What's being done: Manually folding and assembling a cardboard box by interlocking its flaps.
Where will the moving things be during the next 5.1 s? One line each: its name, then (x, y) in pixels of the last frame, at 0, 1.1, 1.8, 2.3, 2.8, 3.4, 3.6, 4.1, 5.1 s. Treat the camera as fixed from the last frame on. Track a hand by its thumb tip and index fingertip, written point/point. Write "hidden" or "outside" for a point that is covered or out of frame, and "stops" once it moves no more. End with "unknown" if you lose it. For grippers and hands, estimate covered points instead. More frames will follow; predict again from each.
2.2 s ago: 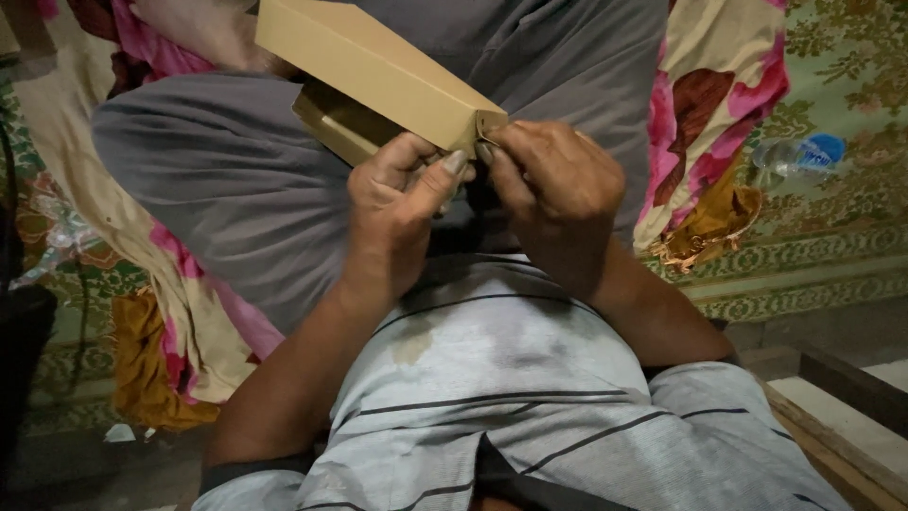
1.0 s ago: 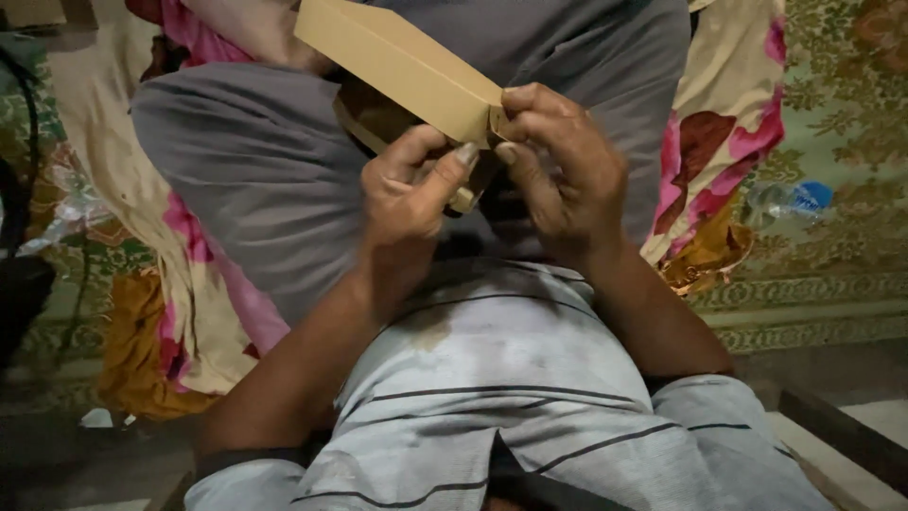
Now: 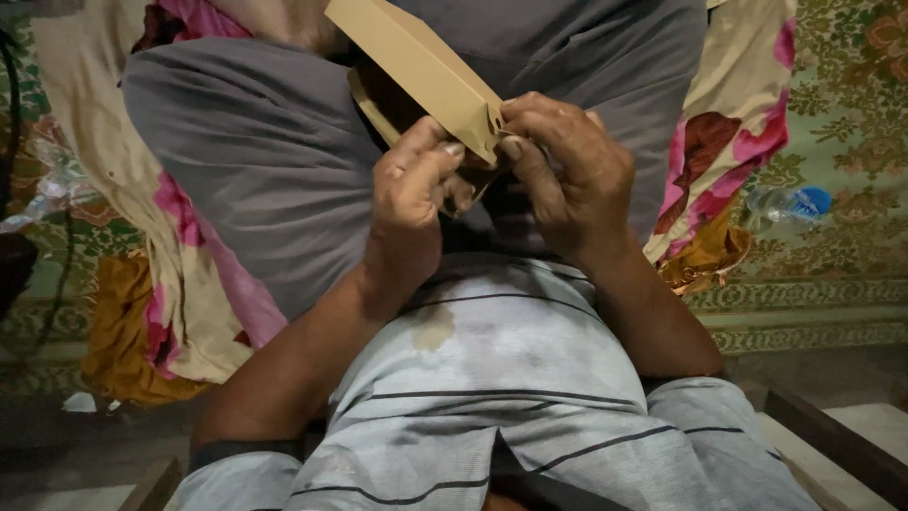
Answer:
brown cardboard box: (417, 91) (437, 94) (454, 86) (453, 86) (477, 89) (461, 92) stops
left hand: (458, 148)/(483, 134) (444, 110)/(458, 116) (496, 177)/(491, 191) (490, 165)/(481, 174) (520, 170)/(521, 176) (491, 160)/(477, 113) (493, 154)/(450, 75) (515, 159)/(523, 115) (498, 154)/(498, 154)
right hand: (509, 137)/(510, 132) (537, 146)/(532, 147) (553, 151)/(549, 161) (549, 150)/(544, 153) (571, 161)/(572, 174) (553, 162)/(557, 166) stops

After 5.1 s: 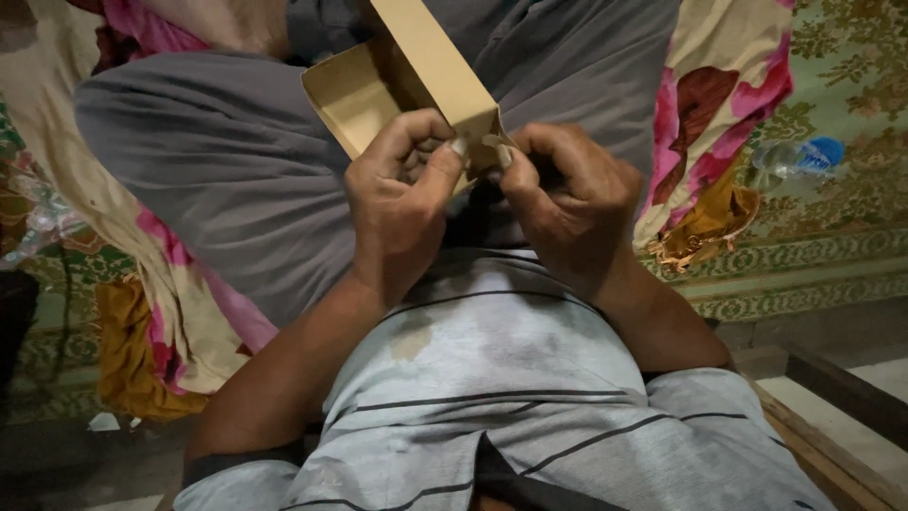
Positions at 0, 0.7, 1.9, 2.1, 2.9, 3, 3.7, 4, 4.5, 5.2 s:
left hand: (457, 145)/(457, 145) (458, 152)/(458, 155) (461, 162)/(455, 167) (468, 166)/(464, 161) (472, 159)/(469, 167) (474, 159)/(472, 164) (488, 143)/(494, 144) (487, 141)/(489, 145) (485, 141)/(498, 127) (484, 150)/(495, 139)
right hand: (516, 145)/(516, 151) (499, 128)/(508, 122) (517, 163)/(518, 168) (504, 168)/(512, 180) (515, 157)/(507, 147) (513, 157)/(507, 147) (519, 149)/(518, 135) (517, 139)/(525, 123) (522, 125)/(528, 111) (508, 152)/(511, 133)

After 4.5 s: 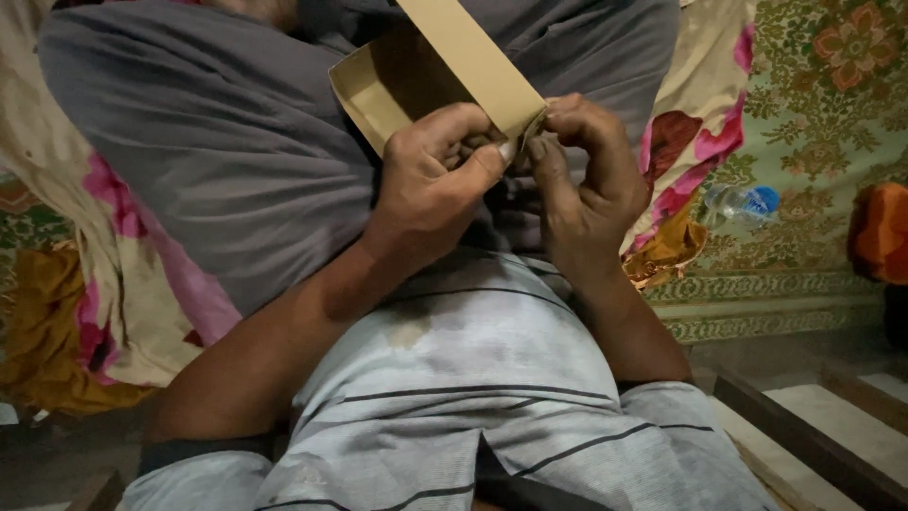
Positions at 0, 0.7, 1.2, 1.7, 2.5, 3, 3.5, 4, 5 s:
brown cardboard box: (434, 77) (433, 83) (433, 83) (430, 84) (429, 89) (442, 97) (444, 91) (441, 91) (434, 92)
left hand: (506, 145)/(519, 134) (503, 154)/(513, 145) (492, 147)/(499, 163) (477, 131)/(496, 143) (497, 142)/(508, 133) (528, 172)/(546, 147) (536, 158)/(546, 146) (540, 160)/(543, 146) (517, 172)/(518, 139)
right hand: (544, 135)/(553, 123) (530, 159)/(534, 141) (524, 152)/(531, 142) (510, 157)/(524, 145) (511, 154)/(520, 144) (551, 169)/(553, 158) (543, 157)/(544, 146) (543, 154)/(546, 137) (531, 160)/(536, 135)

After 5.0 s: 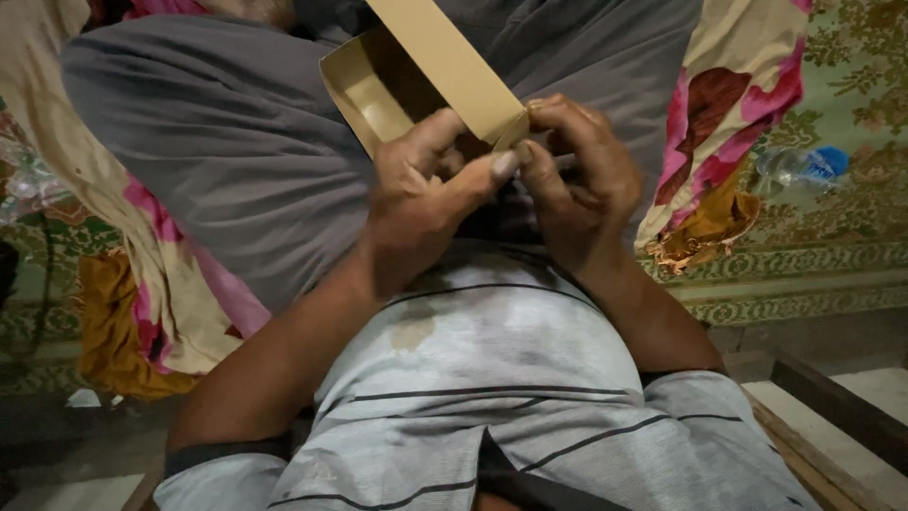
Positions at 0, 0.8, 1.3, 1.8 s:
brown cardboard box: (418, 78) (423, 78) (530, 85) (536, 92)
left hand: (511, 156)/(515, 120) (515, 136)/(516, 123) (608, 194)/(560, 197) (557, 196)/(544, 210)
right hand: (529, 143)/(534, 114) (529, 151)/(527, 121) (727, 106)/(688, 93) (765, 61)/(720, 56)

